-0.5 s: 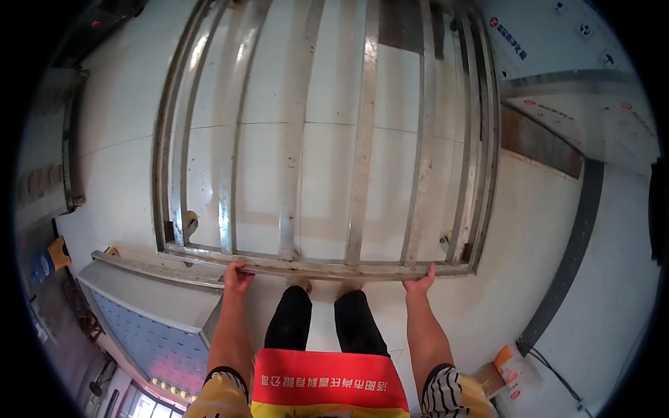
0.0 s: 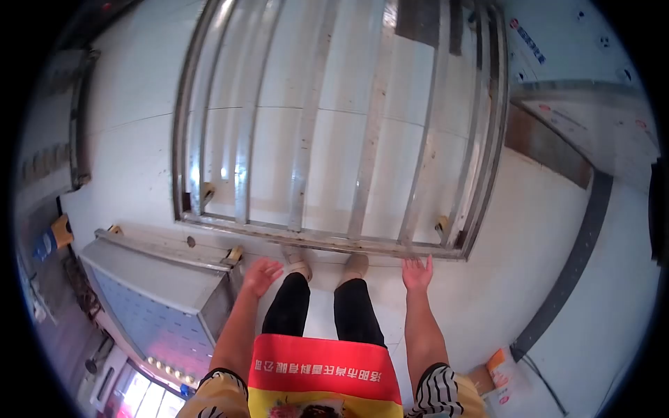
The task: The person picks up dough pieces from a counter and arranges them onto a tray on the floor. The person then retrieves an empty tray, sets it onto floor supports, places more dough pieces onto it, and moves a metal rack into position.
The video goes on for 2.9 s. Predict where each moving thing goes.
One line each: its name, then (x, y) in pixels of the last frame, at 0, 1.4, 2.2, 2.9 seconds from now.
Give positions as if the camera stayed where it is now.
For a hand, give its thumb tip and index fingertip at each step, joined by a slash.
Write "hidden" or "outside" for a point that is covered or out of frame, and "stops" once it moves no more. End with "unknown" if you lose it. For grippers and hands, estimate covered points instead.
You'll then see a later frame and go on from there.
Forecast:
large blue-lined metal tray with a row of buns: (155, 319) (155, 319) (168, 335) (172, 346)
left hand: (264, 262)/(267, 258) (228, 387)/(242, 381) (238, 374)/(241, 371) (232, 373)/(234, 368)
right hand: (432, 257)/(416, 252) (183, 334)/(177, 311) (191, 304)/(183, 295) (184, 301)/(176, 294)

